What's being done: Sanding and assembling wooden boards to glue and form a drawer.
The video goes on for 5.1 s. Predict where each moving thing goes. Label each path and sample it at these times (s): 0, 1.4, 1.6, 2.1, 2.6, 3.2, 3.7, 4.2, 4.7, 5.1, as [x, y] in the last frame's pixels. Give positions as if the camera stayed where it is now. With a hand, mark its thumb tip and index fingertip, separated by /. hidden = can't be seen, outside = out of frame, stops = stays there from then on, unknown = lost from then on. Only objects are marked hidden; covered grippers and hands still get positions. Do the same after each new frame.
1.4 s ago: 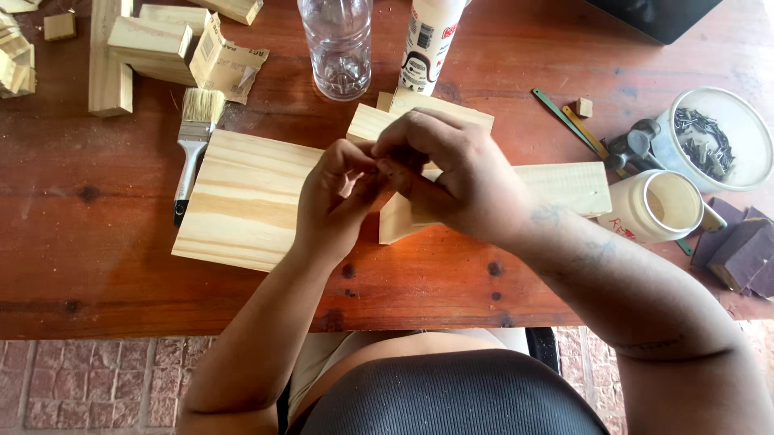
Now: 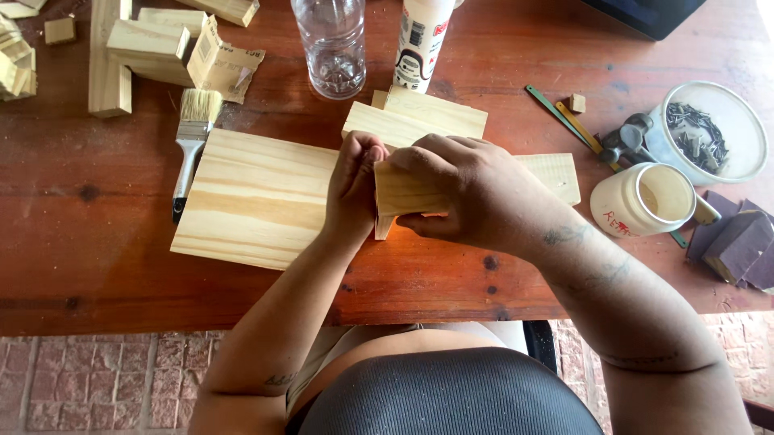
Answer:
ball-peen hammer: [653, 167] [653, 167] [653, 167] [653, 167] [653, 167] [653, 167] [653, 167] [653, 167] [653, 167] [702, 155]
left hand: [373, 149]/[380, 160] [369, 153]/[376, 161] [355, 160]/[364, 155] [384, 170]/[389, 163] [386, 171]/[390, 160] [380, 169]/[380, 166] [386, 171]/[385, 168] [387, 174]/[383, 172] [376, 175]/[370, 175] [322, 185]/[320, 190]
right hand: [407, 219]/[393, 165] [404, 211]/[385, 169] [409, 212]/[392, 167] [408, 219]/[400, 158] [404, 223]/[399, 151] [404, 221]/[388, 152] [417, 224]/[418, 157] [536, 193]/[550, 145] [741, 152]/[730, 153] [680, 179]/[680, 166]

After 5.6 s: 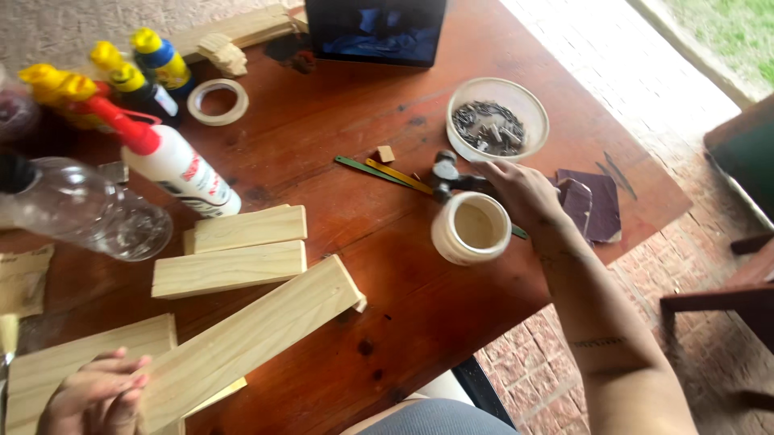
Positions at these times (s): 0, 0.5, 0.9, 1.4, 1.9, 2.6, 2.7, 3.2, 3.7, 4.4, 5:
long pine board: [248, 338] [248, 338] [248, 338] [248, 338] [248, 338] [248, 338] [248, 338] [248, 338] [248, 338] [243, 364] [261, 348]
ball-peen hammer: [474, 182] [504, 102] [378, 218] [279, 317] [115, 393] [72, 388] [77, 397] [70, 379] [93, 389] [101, 384] [163, 357]
pine side board: [225, 391] [225, 391] [225, 391] [225, 391] [225, 391] [225, 391] [225, 391] [225, 391] [225, 391] [198, 383] [216, 368]
left hand: [129, 388]/[131, 389] [131, 396]/[133, 395] [139, 386]/[140, 386] [136, 385]/[131, 391] [145, 389]/[133, 391] [147, 381]/[142, 381] [146, 381]/[142, 383] [152, 383]/[143, 384] [141, 386]/[142, 380] outside/[169, 345] [191, 424]/[175, 353]
right hand: [489, 194]/[471, 170] [510, 132]/[517, 145] [416, 250]/[389, 215] [335, 328]/[341, 302] [210, 379]/[202, 338] [169, 386]/[170, 342] [170, 387]/[167, 341] [174, 377]/[170, 337] [181, 385]/[193, 348] [187, 381]/[196, 342] [235, 346]/[227, 308]

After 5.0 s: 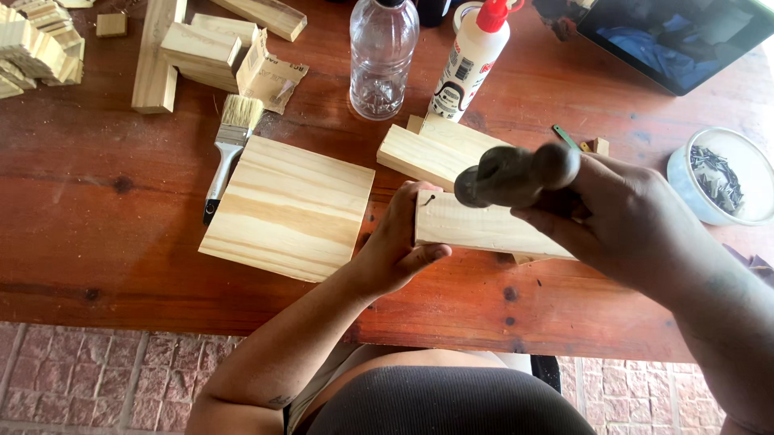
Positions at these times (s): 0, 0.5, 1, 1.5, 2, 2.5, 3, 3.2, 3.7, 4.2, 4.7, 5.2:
long pine board: [505, 228] [508, 226] [508, 226] [512, 227] [515, 219] [521, 213] [526, 213] [525, 213] [519, 218] [513, 228] stops
ball-peen hammer: [522, 179] [519, 188] [514, 236] [510, 222] [524, 212] [537, 203] [539, 209] [538, 210] [530, 211] [520, 199] [585, 151] [590, 180]
left hand: [446, 248]/[435, 192] [452, 248]/[437, 196] [449, 249]/[437, 199] [445, 256]/[440, 197] [447, 256]/[440, 197] [449, 255]/[439, 198] [454, 256]/[440, 199] [450, 255]/[439, 191] [435, 238]/[435, 182] [427, 238]/[436, 191] [425, 241]/[432, 194] [420, 242]/[430, 190]
right hand: [527, 209]/[544, 177] [517, 228]/[542, 184] [506, 274]/[498, 198] [513, 251]/[498, 232] [524, 243]/[514, 216] [522, 243]/[514, 205] [524, 251]/[509, 204] [524, 250]/[507, 205] [517, 249]/[504, 212] [524, 226]/[519, 194] [530, 176]/[582, 178] [590, 207]/[590, 195]

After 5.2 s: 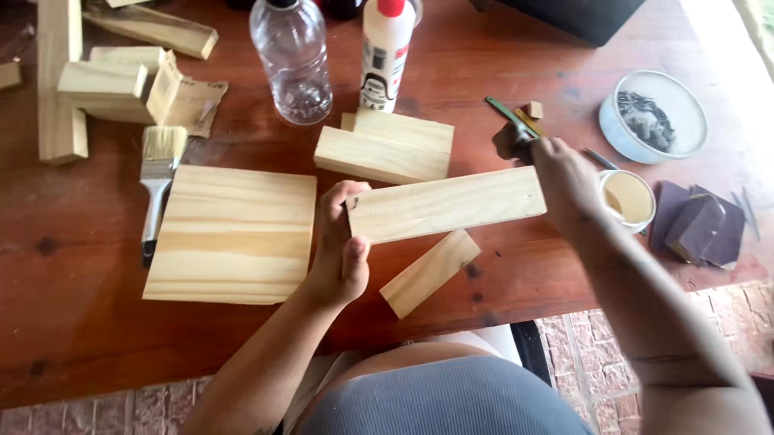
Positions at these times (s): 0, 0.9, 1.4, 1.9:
ball-peen hammer: [522, 145] [530, 198] stops
short pine block: [429, 273] [421, 277] [483, 234] [485, 236]
pine side board: [355, 234] [364, 248] stops
right hand: [528, 171]/[526, 159] [437, 285]/[428, 249] [475, 243]/[479, 240] [485, 242]/[482, 211]

